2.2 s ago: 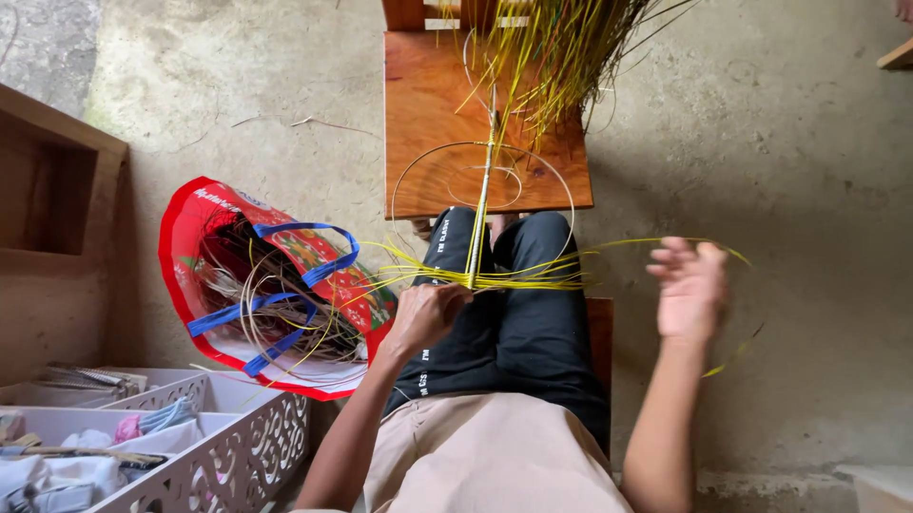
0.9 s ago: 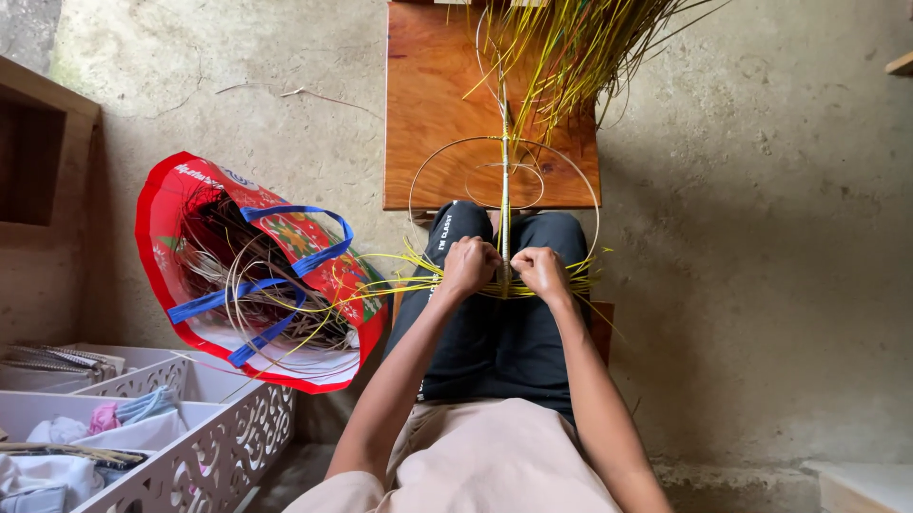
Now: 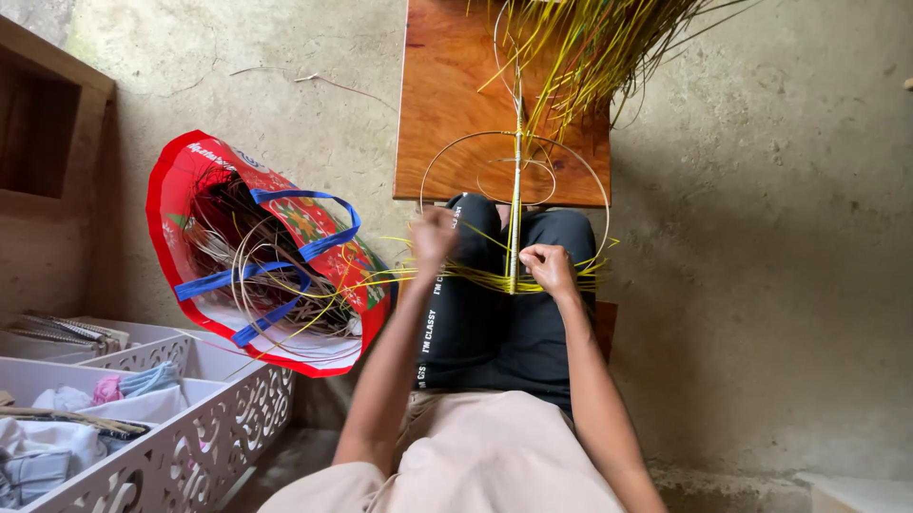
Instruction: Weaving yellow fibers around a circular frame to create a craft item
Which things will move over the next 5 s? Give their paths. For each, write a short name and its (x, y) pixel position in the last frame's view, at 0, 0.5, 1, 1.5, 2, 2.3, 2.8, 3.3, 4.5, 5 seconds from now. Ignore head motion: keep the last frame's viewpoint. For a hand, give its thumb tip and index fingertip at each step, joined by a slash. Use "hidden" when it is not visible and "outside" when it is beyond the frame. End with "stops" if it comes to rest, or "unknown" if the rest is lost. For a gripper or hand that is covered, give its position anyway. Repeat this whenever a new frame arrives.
yellow fiber strand: (481, 234) (460, 229) (450, 232) (446, 225) (557, 248) (576, 239) (590, 192) (607, 239) (693, 244) (537, 200)
left hand: (453, 216)/(452, 222) (510, 253)/(506, 255) (468, 235)/(473, 248) (432, 213)/(444, 203) (538, 241)/(548, 233) (550, 249)/(558, 245) (566, 198)/(573, 196) (552, 262)/(559, 267) (514, 297)/(509, 309) (516, 212)/(529, 230)
right hand: (523, 255)/(520, 254) (529, 252)/(529, 244) (527, 264)/(521, 262) (545, 256)/(548, 243) (544, 256)/(532, 270) (524, 271)/(520, 286) (513, 289)/(508, 278) (592, 242)/(581, 221) (757, 217)/(728, 223) (566, 259)/(552, 250)

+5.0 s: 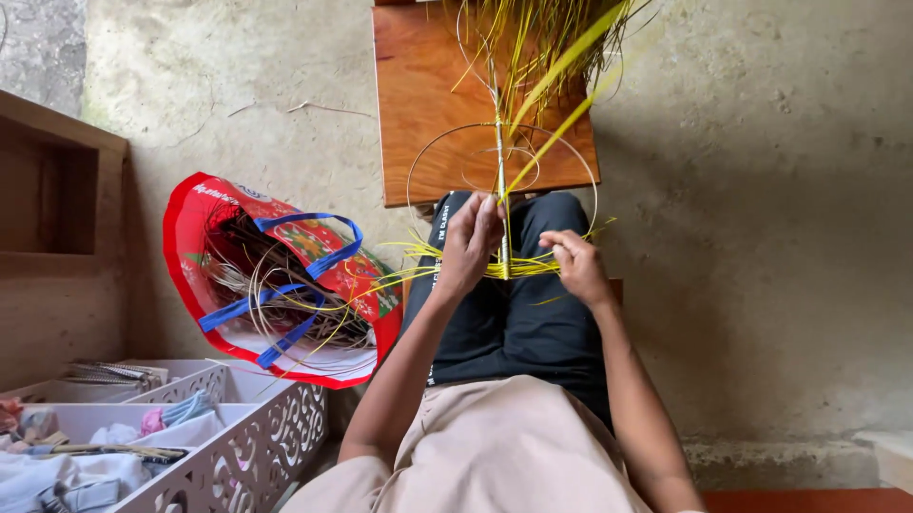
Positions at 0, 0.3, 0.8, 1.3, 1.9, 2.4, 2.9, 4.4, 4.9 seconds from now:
yellow fiber strand: (508, 188) (480, 168) (491, 164) (480, 167) (407, 246) (457, 177) (616, 256) (623, 272) hidden
left hand: (490, 203)/(506, 219) (468, 181)/(488, 193) (481, 184)/(500, 193) (469, 183)/(494, 190) (331, 219)/(354, 212) (472, 255)/(470, 247) (496, 267)/(491, 267) (499, 265)/(494, 263) (489, 253)/(483, 238)
right hand: (557, 242)/(542, 235) (586, 263)/(581, 260) (498, 291)/(493, 273) (497, 292)/(490, 275) (500, 259)/(500, 260) (504, 256)/(505, 263) (629, 251)/(631, 254) (608, 224)/(617, 210) (513, 101)/(517, 97)

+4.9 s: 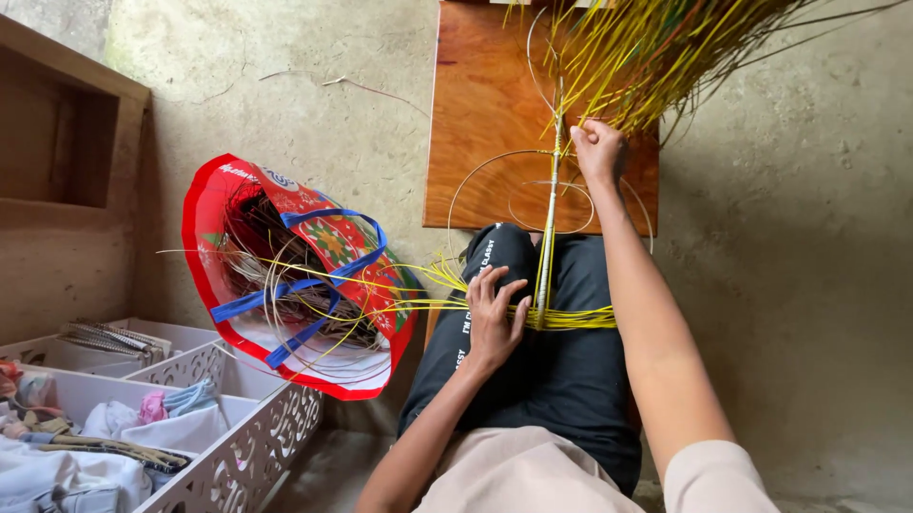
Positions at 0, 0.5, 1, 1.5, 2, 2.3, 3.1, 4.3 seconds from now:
circular hoop frame with yellow weaving: (549, 237) (552, 242) (567, 290) (555, 257) (560, 267) (559, 264) (556, 263) (548, 261)
yellow fiber strand: (606, 103) (639, 125) (620, 216) (679, 337) (538, 318) (535, 321) (572, 321) (558, 320)
left hand: (529, 299)/(526, 283) (524, 294)/(526, 280) (602, 325)/(614, 317) (512, 327)/(512, 326) (540, 319)/(537, 321) (530, 322)/(532, 325) (547, 330)/(552, 331) (567, 352)/(570, 347)
right hand: (576, 128)/(581, 123) (614, 156)/(611, 161) (612, 258)/(604, 268) (801, 385)/(796, 383) (550, 319)/(545, 313) (573, 305)/(573, 307) (612, 305)/(591, 306) (582, 316)/(569, 311)

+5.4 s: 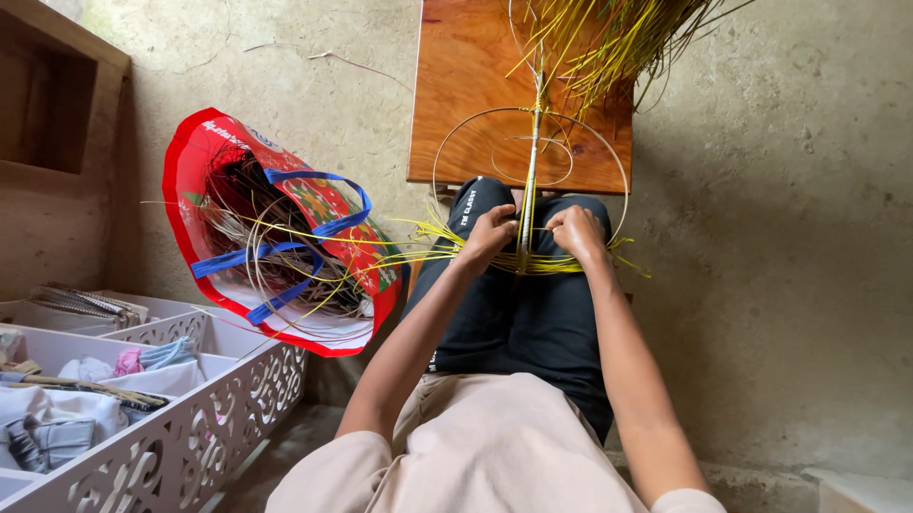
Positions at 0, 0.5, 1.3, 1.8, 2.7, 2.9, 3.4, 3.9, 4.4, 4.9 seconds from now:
yellow fiber strand: (536, 229) (530, 233) (525, 229) (488, 223) (514, 223) (512, 224) (380, 205) (547, 232) (630, 216) (564, 128)
left hand: (520, 223)/(517, 207) (527, 230)/(522, 217) (518, 230)/(525, 225) (453, 217)/(460, 214) (514, 220)/(511, 222) (500, 215)/(498, 217) (260, 162)/(265, 161) (530, 184)/(538, 183) (578, 248)/(576, 243) (579, 140)/(593, 139)
right hand: (554, 228)/(543, 226) (542, 232)/(533, 232) (531, 233)/(531, 235) (516, 228)/(522, 237) (524, 221)/(527, 231) (524, 222)/(527, 233) (546, 223)/(552, 216) (575, 229)/(564, 225) (612, 214)/(587, 220) (508, 277)/(505, 276)

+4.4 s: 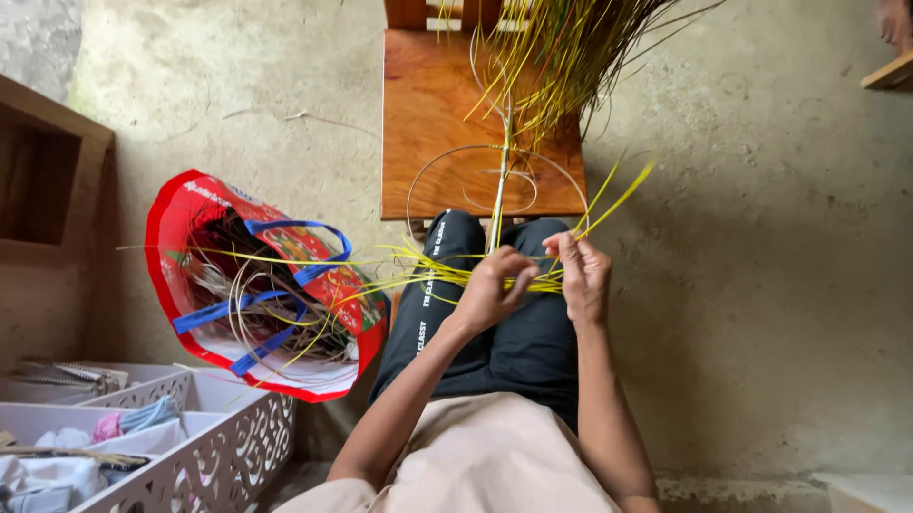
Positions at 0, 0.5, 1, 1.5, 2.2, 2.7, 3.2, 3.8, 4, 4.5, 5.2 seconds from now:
yellow fiber strand: (578, 235) (510, 164) (536, 215) (574, 233) (590, 248) (592, 242) (618, 238) (572, 192) (566, 204) (589, 233) (613, 243)
left hand: (537, 269)/(534, 265) (520, 172)/(533, 171) (527, 228)/(537, 227) (529, 277)/(537, 277) (517, 300)/(515, 303) (512, 306)/(519, 295) (499, 313)/(508, 304) (564, 219)/(564, 203) (544, 206)/(554, 181) (499, 276)/(485, 255) (491, 258)/(488, 252)
right hand: (561, 235)/(542, 243) (480, 304)/(476, 304) (552, 226)/(542, 207) (610, 199)/(588, 195) (645, 200)/(625, 195) (642, 199)/(648, 197) (708, 184)/(712, 182) (524, 274)/(522, 237) (554, 251)/(533, 264) (602, 222)/(575, 241) (637, 213)/(689, 191)

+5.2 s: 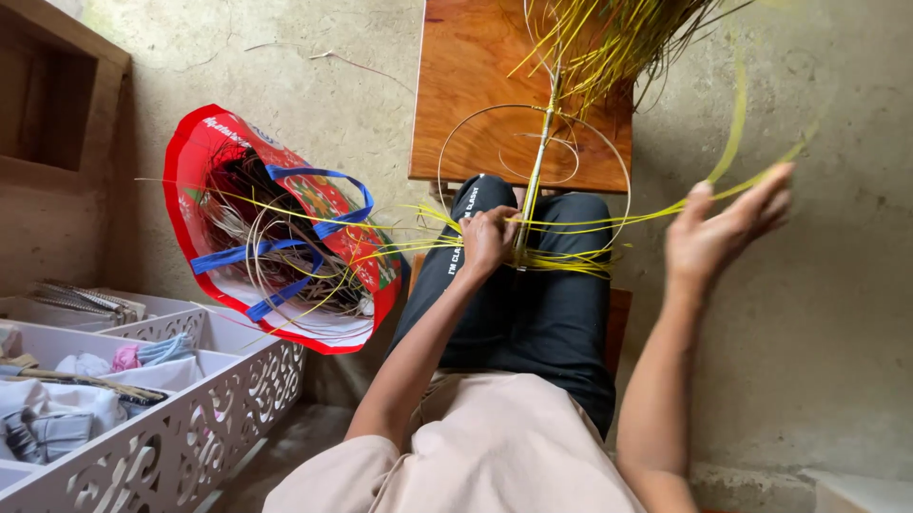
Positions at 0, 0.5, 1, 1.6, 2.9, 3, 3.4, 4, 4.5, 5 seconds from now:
circular hoop frame with yellow weaving: (534, 187) (532, 184) (531, 183) (533, 182) (527, 164) (526, 161) (533, 171) (536, 194) (545, 197) (537, 192)
yellow fiber strand: (663, 214) (481, 222) (516, 248) (526, 255) hidden hidden hidden hidden hidden hidden
yellow fiber strand: hidden hidden hidden hidden (567, 46) (574, 39) (539, 158) (552, 200) (513, 291) (552, 250)
left hand: (521, 219)/(518, 213) (388, 196)/(388, 200) (520, 274)/(513, 214) (523, 272)/(513, 248) (487, 235)/(474, 208) (485, 230)/(470, 203) (514, 220)/(509, 193) (505, 318)/(507, 321) (479, 314)/(483, 331) (564, 311)/(573, 226)
right hand: (697, 184)/(763, 163) (532, 225)/(530, 215) (534, 236)/(530, 236) (532, 249)/(531, 250) (544, 74)/(548, 71) (556, 62)/(549, 68) (509, 241)/(509, 255) (503, 308)/(493, 300) (535, 278)/(533, 283) (593, 254)/(588, 257)

